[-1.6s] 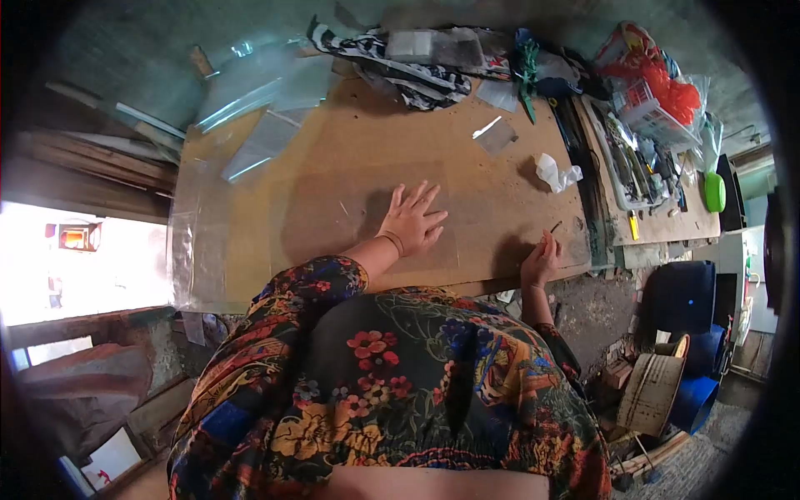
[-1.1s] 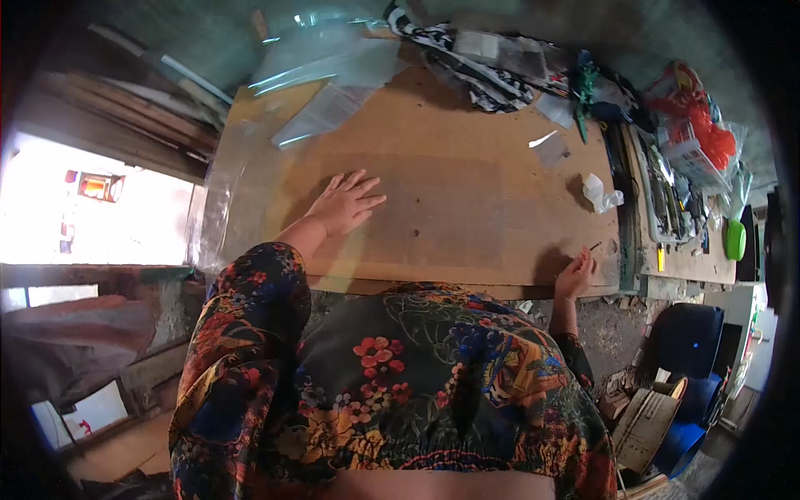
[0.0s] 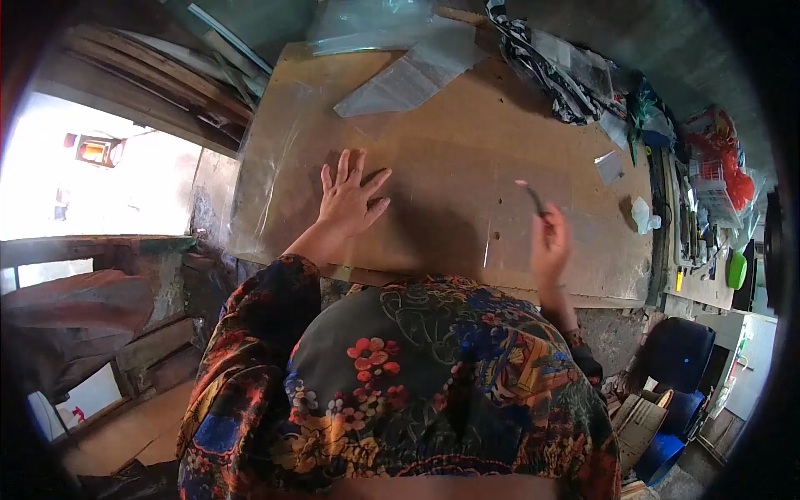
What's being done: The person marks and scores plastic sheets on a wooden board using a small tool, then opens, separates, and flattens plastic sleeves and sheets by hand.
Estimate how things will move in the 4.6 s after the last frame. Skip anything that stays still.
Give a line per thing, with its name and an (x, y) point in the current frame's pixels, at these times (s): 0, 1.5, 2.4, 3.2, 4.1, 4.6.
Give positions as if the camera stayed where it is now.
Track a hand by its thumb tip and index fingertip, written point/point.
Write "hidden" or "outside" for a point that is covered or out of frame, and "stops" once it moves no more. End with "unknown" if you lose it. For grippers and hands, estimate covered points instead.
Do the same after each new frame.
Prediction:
small dark curved tool: (535, 200) (415, 188) (647, 262) (658, 281) stops
large clear plastic sheet: (450, 206) (450, 206) (450, 206) (488, 214) (316, 127) (342, 155)
stack of long plastic sleeves: (406, 80) (406, 80) (406, 80) (406, 80) (406, 80) (468, 91)
left hand: (386, 201)/(386, 171) (383, 202)/(386, 171) (409, 226)/(414, 193) (512, 215)/(505, 203) (209, 154)/(207, 136) (351, 223)/(346, 213)
right hand: (536, 221)/(545, 207) (434, 200)/(431, 191) (636, 269)/(642, 266) (631, 252)/(646, 242) (373, 25)/(372, 23) (407, 115)/(403, 96)

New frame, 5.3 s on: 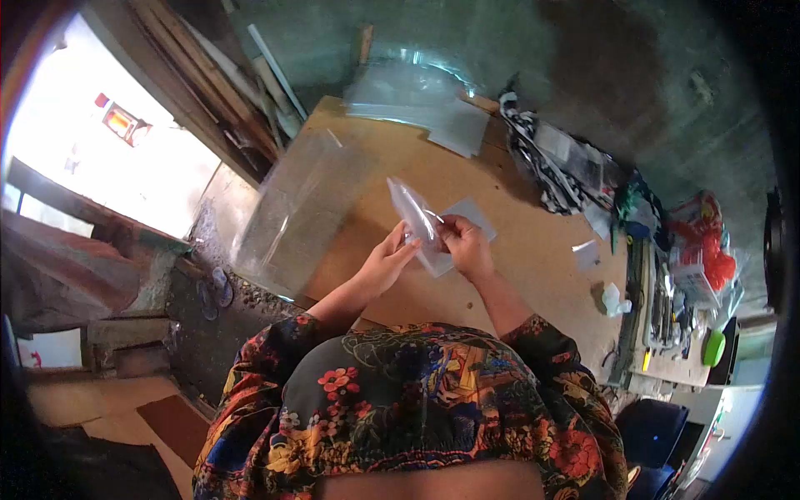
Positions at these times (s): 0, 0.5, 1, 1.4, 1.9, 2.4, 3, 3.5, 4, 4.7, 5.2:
stack of long plastic sleeves: (431, 229) (454, 247) (420, 171) (397, 170) stops
large clear plastic sheet: hidden (590, 248) (631, 282) (571, 279) (552, 302) (541, 300) (529, 295) (529, 292) (525, 302) (497, 311) (476, 296)
left hand: (415, 236)/(418, 226) (419, 212)/(421, 221) (433, 157)/(407, 132) (543, 272)/(539, 270) (520, 299)/(527, 276) (521, 284)/(516, 283) (518, 293)/(497, 287) (501, 269)/(496, 266) (483, 276)/(483, 266) (458, 294)/(456, 288) (437, 271)/(430, 244)
right hand: (440, 229)/(436, 222) (578, 251)/(580, 246) (624, 294)/(627, 287) (549, 286)/(556, 266) (554, 279)/(550, 281) (566, 282)/(564, 281) (528, 278)/(531, 276) (582, 277)/(577, 271) (596, 289)/(591, 284) (581, 297)/(579, 295) (539, 309)/(572, 310)

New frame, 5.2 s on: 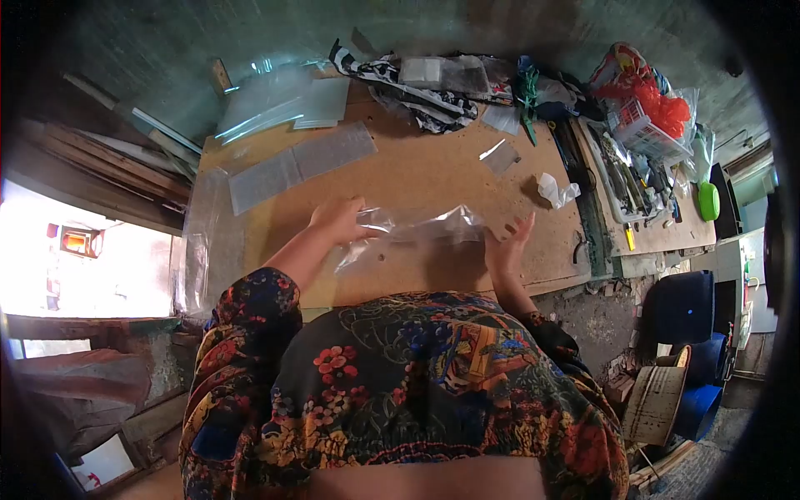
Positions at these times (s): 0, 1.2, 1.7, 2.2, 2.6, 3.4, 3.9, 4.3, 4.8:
large clear plastic sheet: (412, 235) (400, 231) (393, 227) stops
small stack of clear plastic pockets: (500, 155) (500, 155) (506, 150) (497, 170) (490, 183) (500, 189) (479, 210) (493, 212) (497, 210)
small clear plastic pocket: hidden hidden hidden hidden hidden (406, 217) (377, 226) stops
left hand: (372, 232)/(358, 211) (364, 254)/(363, 216) (343, 250)/(345, 214) (434, 204)/(423, 160) (461, 196)/(456, 202) (424, 205)/(417, 208) (447, 202)/(443, 191) (444, 221)/(440, 220) (443, 229)/(451, 208)
right hand: (492, 226)/(524, 213) (438, 241)/(438, 216) (488, 178)/(493, 163) (490, 172)/(486, 172) (480, 206)/(481, 194) (498, 203)/(497, 203) (480, 219)/(477, 211) (488, 221)/(485, 215) (485, 241)/(487, 223)

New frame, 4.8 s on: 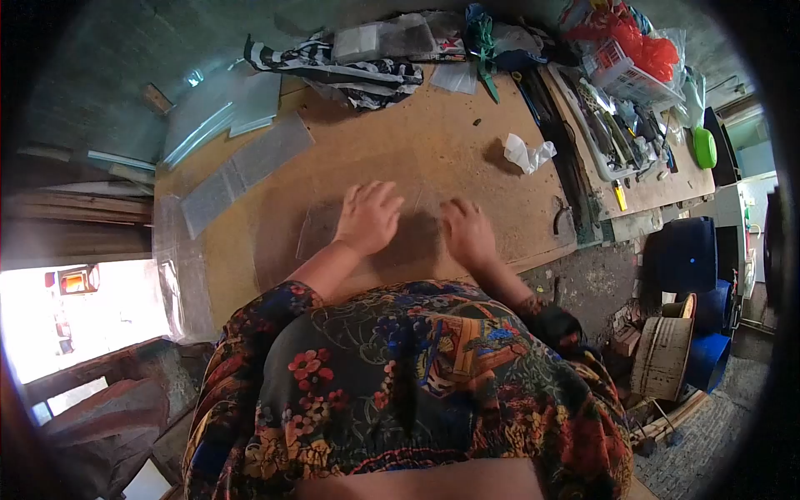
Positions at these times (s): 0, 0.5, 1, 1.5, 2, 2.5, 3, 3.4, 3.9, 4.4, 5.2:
small dark curved tool: (558, 219) (558, 219) (558, 219) (558, 219) (559, 218) (553, 203) (433, 203) (433, 202) (521, 204) (525, 204) (531, 202)
left hand: (394, 219)/(399, 195) (415, 210)/(416, 183) stops
right hand: (444, 225)/(444, 204) (444, 224)/(445, 201) (444, 221)/(445, 201) (445, 222)/(445, 203) (549, 217)/(565, 214) (542, 208)/(544, 208) (446, 210)/(448, 208) (447, 209)/(450, 207) (522, 218)/(521, 211) (517, 216)/(521, 207) (525, 213)/(529, 204)

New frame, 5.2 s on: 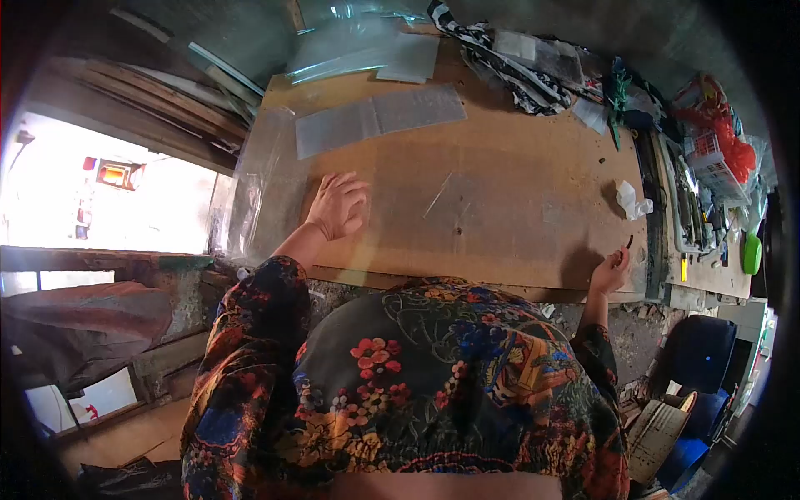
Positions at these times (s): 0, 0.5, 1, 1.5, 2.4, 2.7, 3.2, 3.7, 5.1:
small dark curved tool: (629, 244) (540, 203) (391, 189) (376, 187) (584, 208) (643, 264) (648, 258) (646, 269) (646, 269)
large clear plastic sheet: (438, 200) (438, 200) (438, 200) (438, 200) (438, 200) (438, 200) (453, 203) (435, 207) (242, 149)
left hand: (358, 212)/(360, 202) (371, 202)/(371, 175) (370, 201)/(368, 173) (372, 203)/(369, 174) (376, 215)/(377, 186) (379, 220)/(385, 186) (415, 234)/(417, 230) (439, 237)/(433, 229) (161, 177)/(158, 171)
right hand: (616, 252)/(622, 246) (537, 226)/(542, 215) (417, 205)/(413, 192) (403, 200)/(398, 190) (576, 228)/(585, 218) (632, 273)/(639, 270) (636, 266)/(642, 264) (458, 219)/(446, 196) (268, 59)/(269, 59)

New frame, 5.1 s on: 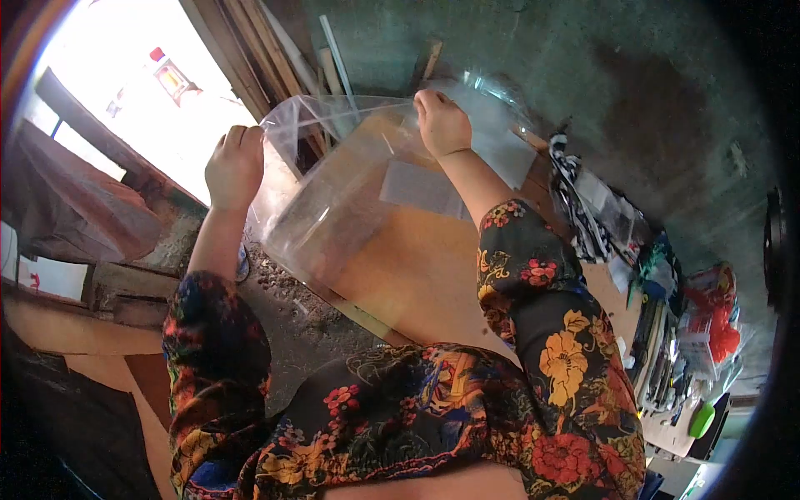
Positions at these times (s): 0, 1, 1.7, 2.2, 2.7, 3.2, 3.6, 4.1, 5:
stack of long plastic sleeves: (444, 191) (473, 215) (492, 282) (472, 209) (462, 179) stops
large clear plastic sheet: (340, 162) (340, 208) (334, 206) stops
small stack of clear plastic pockets: (561, 295) (561, 295) (561, 295) (561, 295) (561, 295) (561, 295) (561, 295) (561, 295) (588, 289)
large clear plastic sheet: hidden hidden hidden (591, 307) (595, 358) (551, 333) (504, 341) (498, 327) (493, 305)
left hand: (259, 144)/(260, 136) (353, 261)/(348, 238) (497, 289)/(505, 277) (428, 175)/(422, 184) (524, 245)/(511, 191) (545, 276)/(534, 273) (529, 302)/(531, 292) (481, 329)/(498, 302) (437, 298)/(456, 271)
right hand: (421, 102)/(421, 102) (454, 213)/(452, 204) (503, 299)/(510, 301) (641, 326)/(639, 332) (632, 341)/(630, 348) (602, 363)/(601, 367) (542, 375)/(561, 376) (521, 361)/(543, 340) (584, 293)/(585, 292)

